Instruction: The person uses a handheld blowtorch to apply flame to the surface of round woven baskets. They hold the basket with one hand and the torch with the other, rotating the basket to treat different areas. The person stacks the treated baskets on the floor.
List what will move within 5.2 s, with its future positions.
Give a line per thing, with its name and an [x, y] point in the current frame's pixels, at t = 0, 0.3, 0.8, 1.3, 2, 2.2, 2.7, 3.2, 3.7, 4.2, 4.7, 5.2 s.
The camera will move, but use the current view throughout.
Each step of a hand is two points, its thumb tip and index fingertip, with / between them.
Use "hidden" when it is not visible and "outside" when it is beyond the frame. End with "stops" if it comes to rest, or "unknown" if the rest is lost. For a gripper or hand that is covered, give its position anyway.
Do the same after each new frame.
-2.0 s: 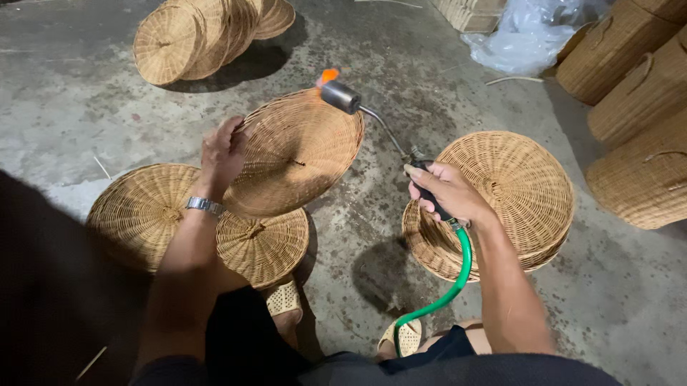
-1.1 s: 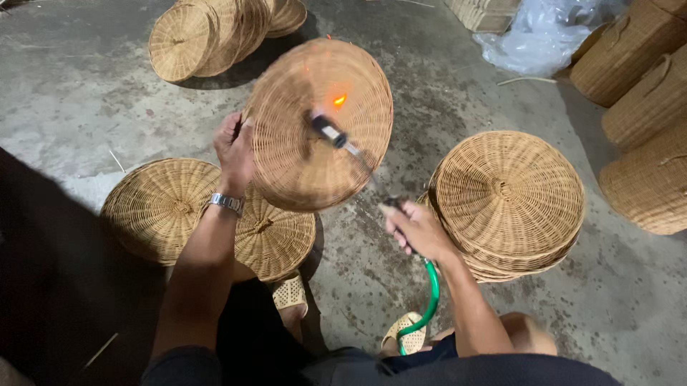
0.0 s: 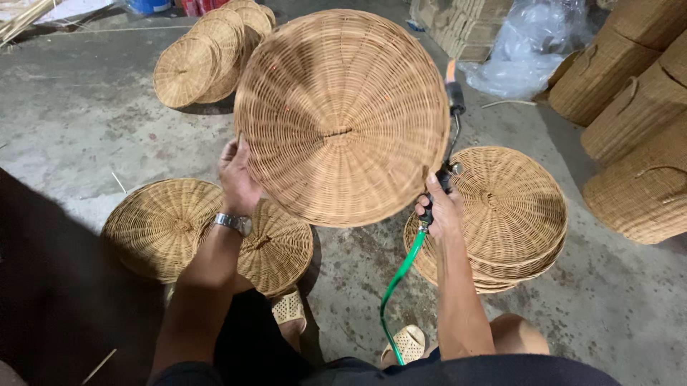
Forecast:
blowtorch with green hose: [447, 161] [474, 141] [433, 159] [449, 188] [375, 223] [391, 214] [369, 204] [404, 225] [405, 218] [425, 196] [409, 197] [392, 189]
round woven basket lid: [341, 121] [360, 140] [387, 211] [350, 196] [322, 122] [310, 115] [307, 117] [291, 112] [301, 119] [308, 140] [312, 161] [312, 177]
left hand: [243, 144]/[246, 142] [254, 144]/[247, 135] [373, 176]/[372, 140] [317, 145]/[323, 143] [251, 132]/[258, 126] [233, 127]/[241, 119] [225, 128]/[232, 122] [200, 124]/[213, 117] [211, 126]/[220, 120] [227, 128]/[234, 126] [250, 133]/[254, 141] [274, 144]/[270, 140]
right hand: [431, 175]/[431, 179] [441, 165]/[456, 164] [422, 198]/[437, 194] [442, 208]/[442, 226] [379, 234]/[388, 256] [383, 229]/[388, 252] [374, 216]/[381, 238] [402, 240]/[404, 261] [407, 225]/[406, 239] [421, 209]/[419, 222] [406, 208]/[407, 227] [397, 203]/[403, 226]

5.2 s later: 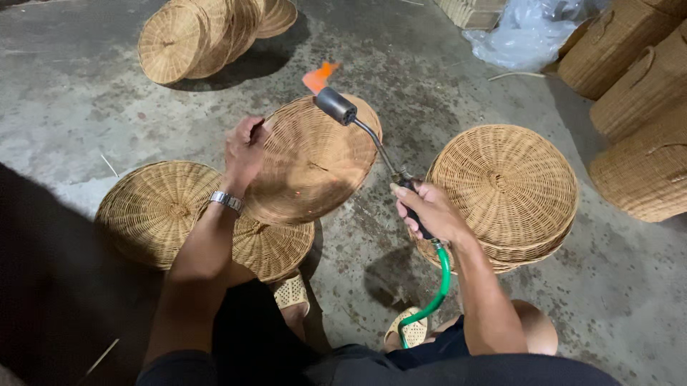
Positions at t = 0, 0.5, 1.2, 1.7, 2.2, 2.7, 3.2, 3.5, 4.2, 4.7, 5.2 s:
blowtorch with green hose: [394, 173] [432, 182] [450, 202] [418, 229] [456, 162] [487, 135] [467, 139] [459, 194] [475, 201] [453, 210] [475, 173]
round woven basket lid: [309, 160] [293, 158] [294, 124] [292, 85] [342, 102] [372, 149] [368, 205] [353, 162] [318, 120] [294, 89] [337, 138]
left hand: [268, 126]/[264, 121] [254, 125]/[254, 116] [197, 111]/[205, 108] [208, 113]/[216, 113] [237, 122]/[246, 123] [304, 144]/[289, 117] [363, 147]/[356, 156] [306, 144]/[305, 134] [225, 115]/[235, 112] [208, 123]/[218, 124] [247, 157]/[252, 155]
right hand: [399, 187]/[405, 210] [435, 196]/[444, 219] [455, 216]/[453, 230] [424, 243]/[421, 256] [441, 176]/[442, 181] [444, 173]/[465, 165] [453, 172]/[464, 183] [463, 213]/[469, 233] [478, 219]/[479, 240] [455, 229]/[458, 249] [460, 192]/[459, 195]

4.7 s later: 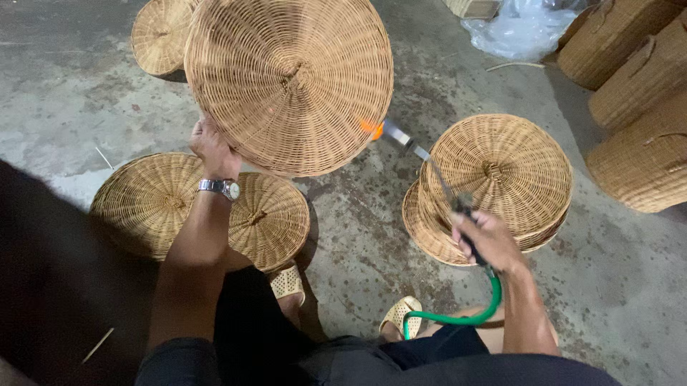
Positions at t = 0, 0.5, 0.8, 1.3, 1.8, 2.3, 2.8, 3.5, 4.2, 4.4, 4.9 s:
blowtorch with green hose: [451, 197] [473, 160] [458, 159] [434, 166] [415, 194] [422, 183] [403, 185] [418, 163] [394, 182] [407, 173] [405, 199]
round woven basket lid: [290, 77] [335, 128] [367, 165] [383, 207] [344, 161] [319, 124] [308, 114] [305, 116] [307, 111] [304, 106] [286, 91]
left hand: [204, 113]/[214, 114] [245, 148]/[250, 146] [285, 178]/[294, 172] [386, 258]/[381, 222] [306, 155]/[309, 152] [264, 121]/[270, 110] [233, 116]/[236, 108] [233, 122]/[236, 114] [237, 117]/[241, 108] [230, 117]/[234, 105] [207, 107]/[211, 89]
right hand: [452, 217]/[456, 237] [458, 179]/[457, 183] [436, 179]/[438, 184] [407, 181]/[417, 186] [415, 210]/[421, 229] [409, 200]/[417, 221] [401, 205]/[410, 219] [407, 182]/[414, 199] [390, 199]/[401, 215] [396, 195]/[405, 212] [401, 216]/[409, 232]

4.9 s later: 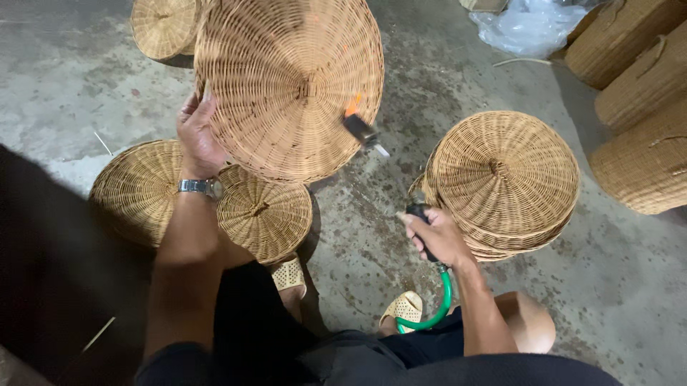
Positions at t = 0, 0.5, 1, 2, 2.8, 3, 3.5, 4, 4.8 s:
blowtorch with green hose: [409, 198] [414, 189] [394, 214] [408, 194] [386, 161] [379, 176] [375, 186] [384, 182] [394, 192]
round woven basket lid: [292, 84] [291, 83] [276, 73] [284, 84] [311, 98] [298, 84] [281, 75] [284, 75] [317, 109]
left hand: [210, 97]/[215, 79] [208, 97]/[211, 79] [197, 92]/[200, 74] [205, 96]/[209, 81] [241, 103]/[252, 106] [228, 100]/[236, 91] [204, 98]/[212, 84] [200, 98]/[215, 85] [264, 110]/[271, 107]
right hand: [405, 215]/[412, 231] [405, 207]/[413, 226] [391, 230]/[398, 244] [405, 211]/[414, 228] [380, 179]/[393, 196] [372, 203]/[386, 217] [372, 211]/[385, 223] [379, 202]/[392, 217] [392, 209]/[405, 222]

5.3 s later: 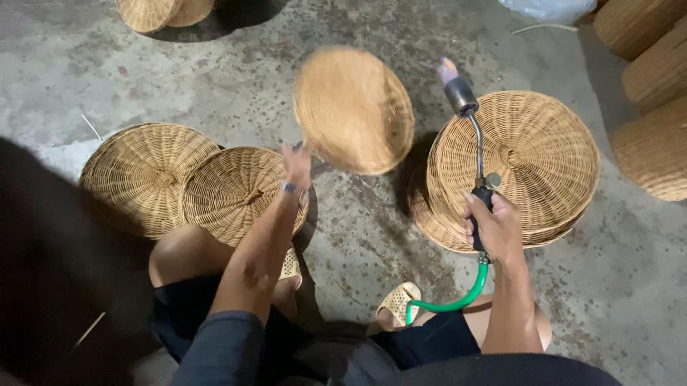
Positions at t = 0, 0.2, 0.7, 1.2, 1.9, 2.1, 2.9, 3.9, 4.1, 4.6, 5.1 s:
blowtorch with green hose: [480, 179] [488, 184] [476, 179] [458, 174] [378, 195] [374, 190] [390, 182] [388, 141] [387, 126] [394, 154] [384, 158]
round woven basket lid: [353, 110] [375, 141] stops
round woven basket lid: [244, 197] [244, 197] [250, 193] [226, 194] [244, 129] [289, 109] [265, 71] [266, 89] [267, 88] [260, 82] [254, 78]
left hand: [298, 139]/[292, 139] [258, 199]/[247, 204] [251, 236]/[238, 247] [241, 227]/[225, 244] [232, 153]/[234, 145] [222, 116]/[227, 110] [187, 62]/[182, 45] [203, 72]/[200, 55] [205, 77]/[203, 57] [200, 72]/[198, 54] [194, 72]/[190, 51]
right hand: [468, 194]/[469, 212] [476, 202]/[474, 218] [464, 197]/[463, 213] [448, 195]/[450, 208] [378, 213]/[387, 226] [375, 209]/[382, 224] [392, 199]/[398, 214] [380, 157]/[388, 176] [378, 147]/[383, 167] [384, 170]/[390, 185] [377, 175]/[382, 190]

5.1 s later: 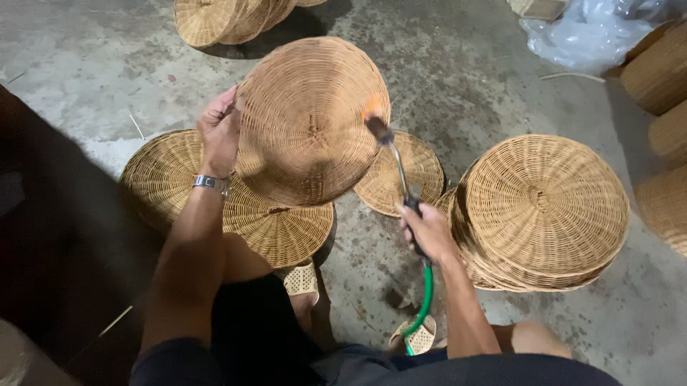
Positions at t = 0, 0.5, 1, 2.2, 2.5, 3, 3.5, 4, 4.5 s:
blowtorch with green hose: [407, 192] [417, 166] [415, 191] [461, 141] [436, 154] [439, 197] [424, 191] [390, 217] [406, 201]
round woven basket lid: [312, 123] [308, 116] [311, 103] [374, 182] [368, 213] [350, 161] [348, 147] [341, 103] [336, 99]
left hand: [240, 102]/[239, 84] [234, 98]/[234, 82] [222, 103]/[223, 94] [321, 137]/[304, 92] [353, 180]/[358, 149] [302, 131]/[303, 134] [298, 122]/[292, 130] [269, 106]/[276, 102] [259, 103]/[265, 97]
right hand: [399, 208]/[403, 222] [408, 185]/[412, 202] [409, 208]/[413, 224] [438, 179]/[453, 171] [428, 195]/[440, 186] [435, 214]/[439, 233] [413, 210]/[416, 229] [392, 232]/[400, 246] [399, 219]/[404, 236]

